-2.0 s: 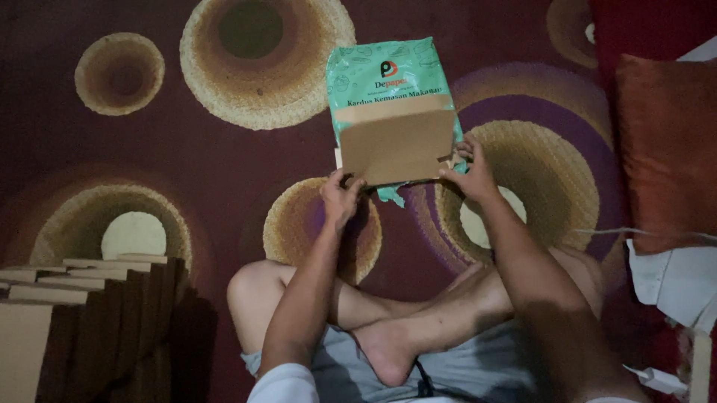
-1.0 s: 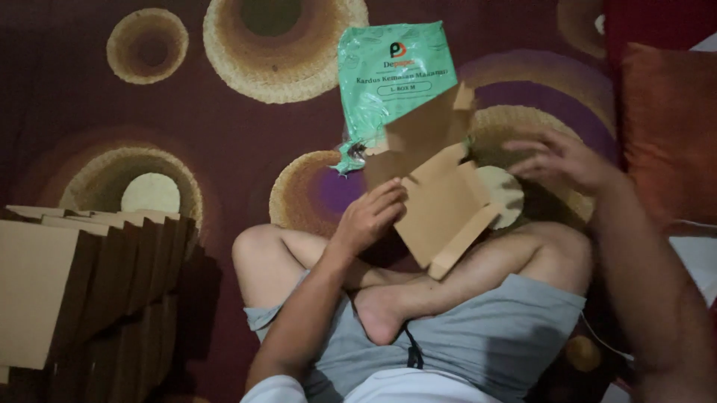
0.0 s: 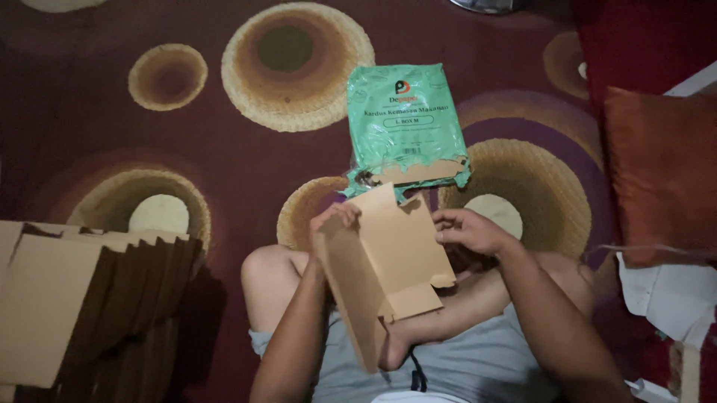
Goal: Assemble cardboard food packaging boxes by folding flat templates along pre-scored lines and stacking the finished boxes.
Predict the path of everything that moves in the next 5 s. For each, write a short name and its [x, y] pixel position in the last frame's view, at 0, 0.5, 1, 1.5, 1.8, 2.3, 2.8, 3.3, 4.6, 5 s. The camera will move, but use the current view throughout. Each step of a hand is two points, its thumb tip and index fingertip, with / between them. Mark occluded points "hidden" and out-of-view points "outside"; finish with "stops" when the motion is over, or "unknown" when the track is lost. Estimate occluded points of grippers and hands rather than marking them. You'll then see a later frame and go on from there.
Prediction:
brown cardboard food box template: [383, 263] [398, 241] [404, 236] [401, 243] [395, 230] [429, 179] [408, 154] [377, 171] [342, 180] [330, 183]
left hand: [346, 229]/[349, 225] [349, 204]/[352, 188] [370, 211]/[395, 204] [375, 209]/[399, 202] [397, 202]/[398, 199] [311, 200]/[351, 177] [413, 232]/[396, 202] [400, 243]/[394, 221] [383, 205]/[383, 215] [384, 207]/[385, 207]
right hand: [433, 236]/[421, 221] [424, 216]/[417, 195] [429, 218]/[419, 194] [395, 211]/[414, 190] [427, 194]/[438, 183] [485, 167]/[498, 172] [453, 188]/[464, 173] [426, 193]/[434, 188] [396, 235]/[391, 213] [407, 234]/[400, 218]

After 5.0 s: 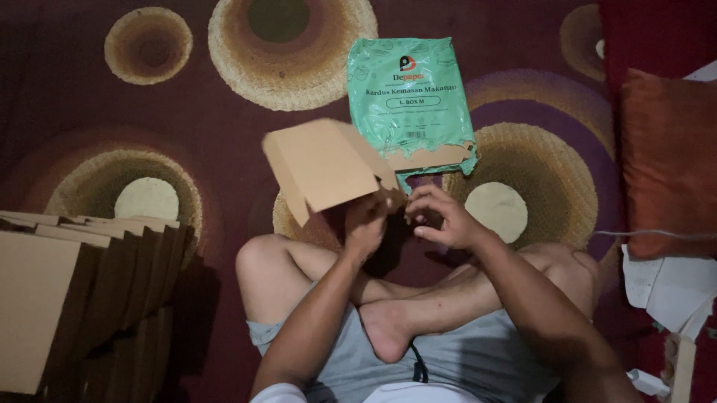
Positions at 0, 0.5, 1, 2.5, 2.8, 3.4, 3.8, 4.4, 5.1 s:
brown cardboard food box template: [332, 170] [352, 177] [356, 188] [360, 197] [359, 191] [364, 186] [376, 178] [411, 154] [419, 144]
left hand: [389, 197]/[389, 197] [399, 204]/[385, 219] [419, 197]/[405, 201] [411, 211]/[407, 215] [413, 198]/[391, 202] [412, 188]/[399, 200] [425, 219]/[424, 209] [403, 210]/[420, 199] [375, 184]/[356, 156]
right hand: [414, 227]/[406, 210] [408, 228]/[402, 202] [413, 211]/[427, 205] [416, 204]/[422, 200] [419, 202]/[421, 195] [409, 210]/[415, 183] [418, 199]/[422, 182] [426, 190]/[452, 166] [465, 187]/[454, 182]

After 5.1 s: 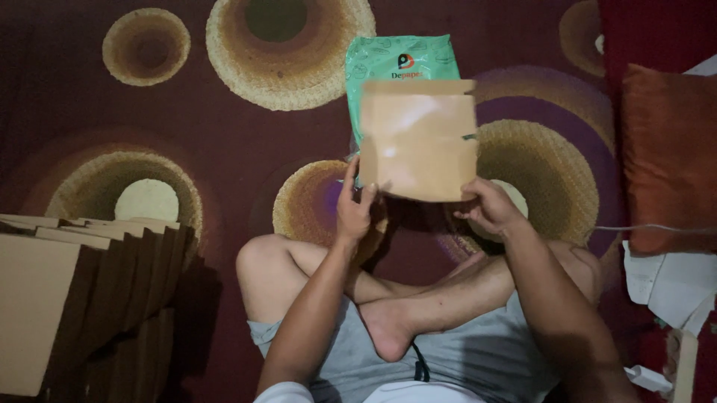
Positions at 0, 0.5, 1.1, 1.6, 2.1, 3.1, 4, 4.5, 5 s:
brown cardboard food box template: [418, 143] [405, 149] [446, 161] [449, 164] [443, 162] [440, 166] stops
left hand: [374, 183]/[354, 156] [394, 199]/[393, 181] [420, 218]/[420, 192] [413, 208]/[413, 189] [412, 215]/[409, 200] [405, 204]/[399, 206] [405, 213]/[398, 213] [406, 211]/[399, 209] [409, 207]/[403, 199]
right hand: [464, 185]/[454, 180] [437, 203]/[439, 178] [414, 206]/[419, 199] [435, 189]/[432, 183] [430, 192]/[427, 198] [415, 203]/[415, 207] [413, 210]/[418, 216] [411, 213]/[411, 201] [413, 206]/[417, 188]

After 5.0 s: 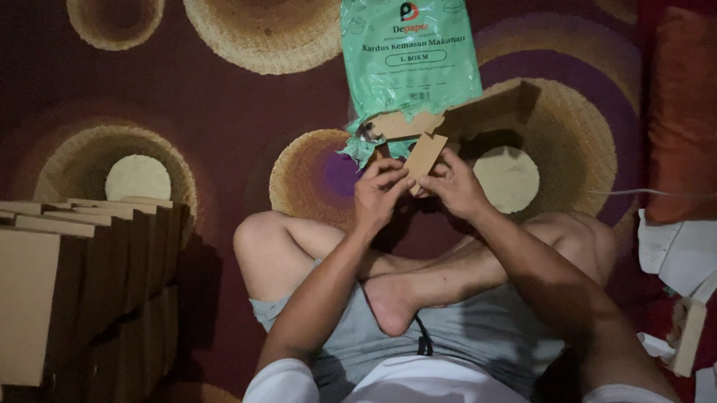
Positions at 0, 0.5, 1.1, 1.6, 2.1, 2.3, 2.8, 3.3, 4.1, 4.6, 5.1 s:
brown cardboard food box template: [448, 137] [440, 143] [423, 155] [435, 157] [439, 158] [442, 156] [446, 159] [417, 155] [398, 152] [411, 137] [377, 193]
left hand: [414, 179]/[408, 170] [402, 168]/[389, 145] [405, 171]/[407, 160] [408, 173]/[410, 168] [410, 191]/[418, 177] [407, 193]/[417, 181] [414, 191]/[425, 185] [394, 172]/[383, 155] [367, 165]/[351, 154] [357, 163]/[323, 150] [421, 175]/[397, 173]
right hand: [418, 178]/[422, 158] [431, 190]/[420, 168] [418, 185]/[416, 173] [425, 177]/[425, 175] [424, 179]/[429, 179] [426, 185]/[432, 178] [417, 185]/[428, 183] [422, 188]/[401, 172] [446, 159]/[447, 140] [462, 145]/[468, 117] [419, 175]/[409, 156]

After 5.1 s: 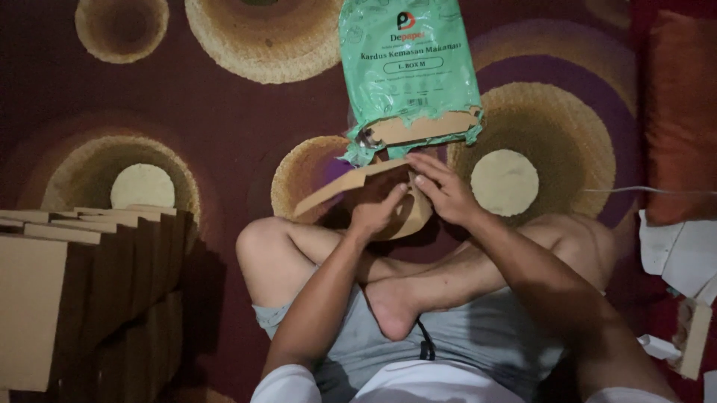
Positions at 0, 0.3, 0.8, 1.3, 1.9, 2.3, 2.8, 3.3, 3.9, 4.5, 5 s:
brown cardboard food box template: [375, 196] [380, 196] [386, 183] [385, 186] [384, 182] [405, 195] [426, 189] [428, 191] [417, 160] [383, 162] [352, 189]
left hand: [418, 178]/[396, 176] [412, 187]/[396, 173] [402, 183]/[398, 177] [400, 188]/[397, 182] [404, 186]/[400, 183] [437, 223]/[438, 217] [368, 166]/[354, 147] [375, 169]/[378, 166] [391, 179]/[381, 168] [402, 185]/[396, 185] [404, 179]/[405, 177]
right hand: [417, 178]/[407, 159] [422, 175]/[414, 163] [422, 182]/[418, 179] [421, 182]/[416, 184] [413, 190]/[412, 167] [412, 211]/[416, 152] [469, 146]/[467, 162] [473, 143]/[478, 138] [482, 143]/[487, 144] [418, 182]/[425, 181] [427, 179]/[425, 179]

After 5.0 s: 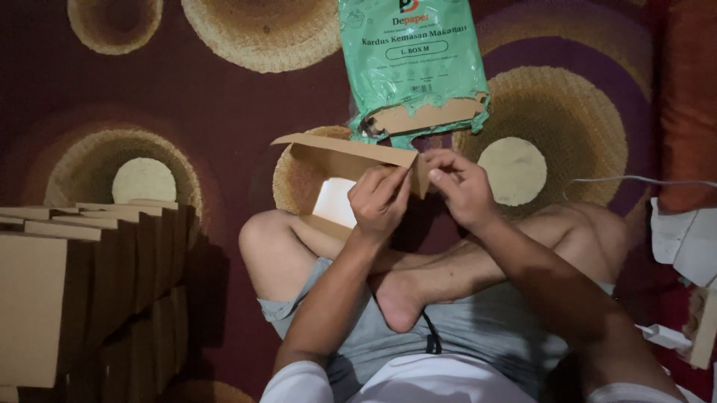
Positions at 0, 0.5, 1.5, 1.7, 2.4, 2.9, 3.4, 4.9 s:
brown cardboard food box template: [353, 181] [365, 172] [373, 182] [373, 182] [376, 175] [381, 175] [445, 155] [464, 151]
left hand: [407, 170]/[408, 169] [409, 167]/[407, 162] [412, 179]/[409, 173] [411, 178]/[409, 172] [412, 180]/[412, 172] [425, 188]/[434, 176] [386, 161]/[348, 121] [413, 176]/[420, 169]
right hand: [431, 170]/[429, 169] [426, 168]/[422, 166] [427, 172]/[422, 171] [426, 173]/[421, 171] [409, 188]/[419, 156] [423, 180]/[422, 155] [518, 130]/[519, 124] [433, 170]/[437, 158]

